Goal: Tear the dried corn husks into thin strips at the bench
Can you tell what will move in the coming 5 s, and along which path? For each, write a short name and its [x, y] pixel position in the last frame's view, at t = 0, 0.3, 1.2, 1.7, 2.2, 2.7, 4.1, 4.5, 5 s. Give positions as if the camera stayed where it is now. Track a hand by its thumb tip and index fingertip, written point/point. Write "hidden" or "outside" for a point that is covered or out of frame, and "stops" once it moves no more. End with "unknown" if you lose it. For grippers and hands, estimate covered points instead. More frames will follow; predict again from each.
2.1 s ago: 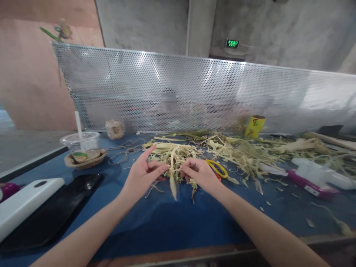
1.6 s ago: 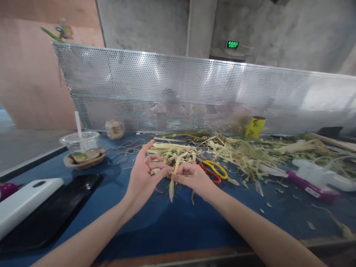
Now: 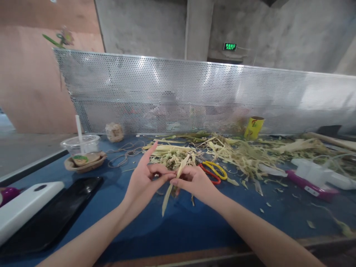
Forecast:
pale split corn husk: [174, 180] [174, 178] [176, 179] [177, 172] [177, 176] [174, 175] [173, 177] [170, 176] [176, 162]
left hand: [174, 171]/[154, 142] [170, 171]/[155, 146] [175, 180]/[161, 150] [174, 177]/[159, 147] [175, 175]/[160, 146] [169, 172]/[153, 146] [167, 177]/[170, 150] [164, 169]/[160, 143] [172, 176]/[162, 149]
right hand: [170, 182]/[173, 183] [169, 184]/[175, 186] [172, 174]/[176, 177] [179, 168]/[178, 173] [176, 172]/[178, 177] [179, 166]/[182, 173] [174, 174]/[177, 177] [171, 170]/[173, 175] [171, 168]/[173, 172]

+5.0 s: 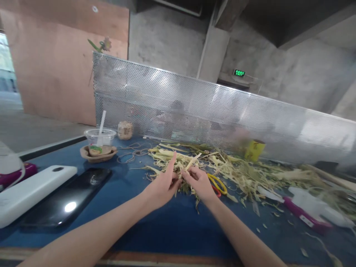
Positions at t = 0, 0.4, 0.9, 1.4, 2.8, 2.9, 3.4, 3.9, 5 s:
pale split corn husk: [187, 168] [191, 163] [191, 182] [184, 168] [177, 160] [179, 161] [177, 163] [182, 157] [183, 158]
left hand: [182, 180]/[175, 153] [183, 181]/[181, 153] [181, 177]/[181, 149] [180, 173]/[173, 147] [182, 169]/[176, 153] [183, 168]/[180, 156] [181, 169]/[169, 152] [184, 162]/[177, 156] [185, 167]/[168, 153]

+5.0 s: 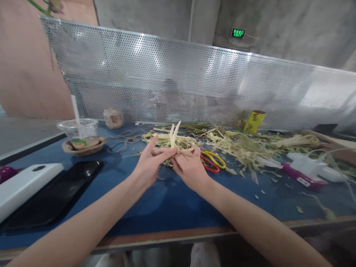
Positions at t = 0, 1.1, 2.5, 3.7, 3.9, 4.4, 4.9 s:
pale split corn husk: [174, 139] [170, 140] [164, 139] [163, 145] [164, 144] [181, 157] [181, 160]
left hand: [175, 148]/[158, 136] [175, 147]/[158, 134] [170, 145]/[159, 131] [171, 149]/[163, 140] [172, 149]/[162, 140] [181, 161]/[177, 148] [182, 166]/[180, 154]
right hand: [174, 156]/[173, 161] [175, 155]/[176, 165] [170, 159]/[166, 165] [185, 157]/[183, 161] [202, 142]/[198, 143] [232, 170]/[232, 172] [241, 157]/[239, 160]

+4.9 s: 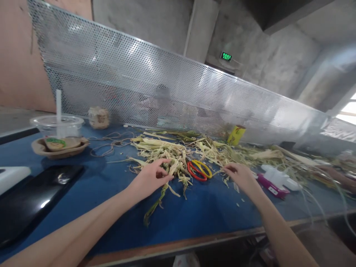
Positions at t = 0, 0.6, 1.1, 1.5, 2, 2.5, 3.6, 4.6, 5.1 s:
pale split corn husk: [173, 168] [175, 170] [163, 152] [175, 160] hidden hidden hidden hidden hidden
long tapered corn husk: hidden hidden hidden hidden hidden hidden [120, 141] [164, 170] [164, 181]
dark green husk scrap: [154, 206] [154, 206] [154, 206] [176, 190] [175, 191] [175, 191] [131, 208] [185, 192] [185, 192]
left hand: [174, 175]/[172, 162] [173, 180]/[172, 163] [162, 156]/[156, 143] [146, 170]/[160, 147] [147, 168]/[159, 147] [144, 161]/[156, 145] [128, 123]/[124, 108] [166, 156]/[146, 129] [165, 161]/[151, 130]
right hand: [226, 168]/[225, 171] [227, 161]/[224, 159] [157, 167]/[155, 164] [173, 170]/[176, 176] [179, 160]/[182, 164] [186, 156]/[187, 147] [131, 217]/[131, 205] [166, 155]/[164, 159] [167, 162]/[164, 169]

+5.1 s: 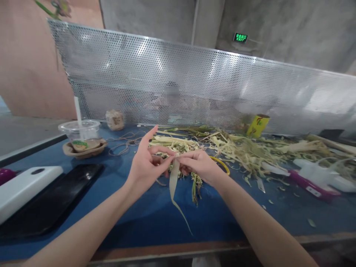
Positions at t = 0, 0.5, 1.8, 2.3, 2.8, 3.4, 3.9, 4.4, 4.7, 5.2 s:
long tapered corn husk: [174, 179] [176, 184] [173, 180] [180, 181] [182, 182] stops
left hand: [174, 158]/[157, 126] [174, 165]/[170, 132] [172, 162]/[169, 135] [179, 165]/[163, 126] [171, 166]/[164, 126] [174, 170]/[167, 131] [174, 167]/[168, 132] [174, 171]/[169, 133] [174, 172]/[172, 137] [174, 175]/[168, 136]
right hand: [176, 159]/[174, 166] [178, 161]/[176, 170] [176, 158]/[176, 169] [179, 166]/[177, 173] [177, 168]/[181, 176] [177, 171]/[181, 177] [177, 169]/[181, 175] [176, 171]/[179, 173] stops

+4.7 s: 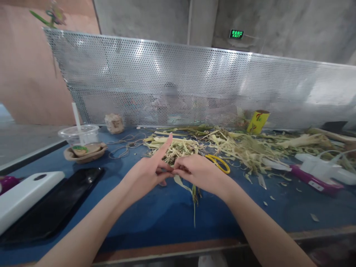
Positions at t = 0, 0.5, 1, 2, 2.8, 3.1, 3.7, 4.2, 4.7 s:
left hand: [172, 172]/[170, 137] [172, 175]/[166, 137] [171, 172]/[162, 134] [172, 175]/[166, 137] [172, 172]/[163, 137] [170, 169]/[162, 136] [171, 169]/[166, 135] [169, 168]/[164, 137] [170, 169]/[159, 137]

